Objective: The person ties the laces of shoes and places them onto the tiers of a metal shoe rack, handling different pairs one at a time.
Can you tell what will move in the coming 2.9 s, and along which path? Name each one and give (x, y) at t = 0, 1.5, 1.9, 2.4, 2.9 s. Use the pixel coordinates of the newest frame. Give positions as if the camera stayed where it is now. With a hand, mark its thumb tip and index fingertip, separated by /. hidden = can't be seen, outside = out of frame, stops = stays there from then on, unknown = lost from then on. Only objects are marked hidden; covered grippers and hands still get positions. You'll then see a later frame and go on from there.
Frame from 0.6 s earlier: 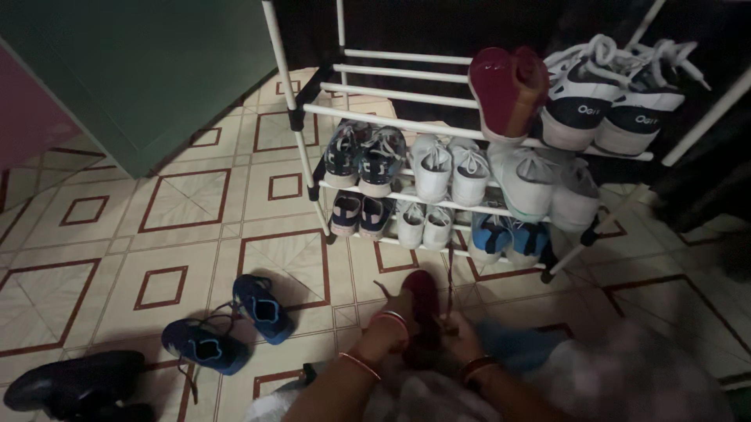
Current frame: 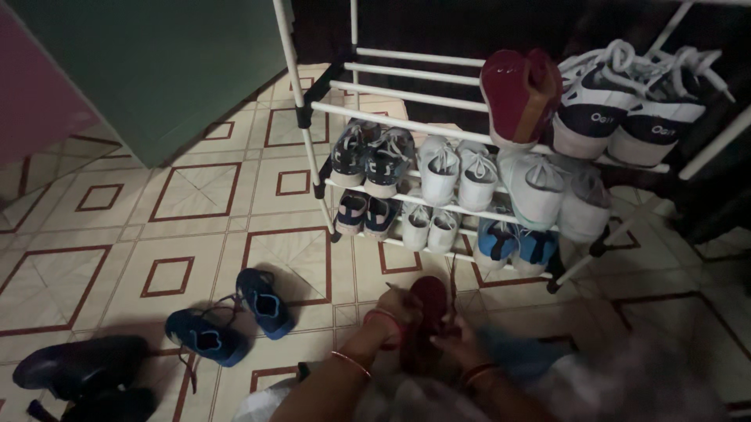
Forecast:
left hand: (420, 313)/(419, 306) (432, 311)/(420, 297) (432, 309)/(419, 288) (427, 323)/(433, 315) (427, 321)/(434, 302)
right hand: (431, 338)/(440, 318) (437, 322)/(440, 316) stops

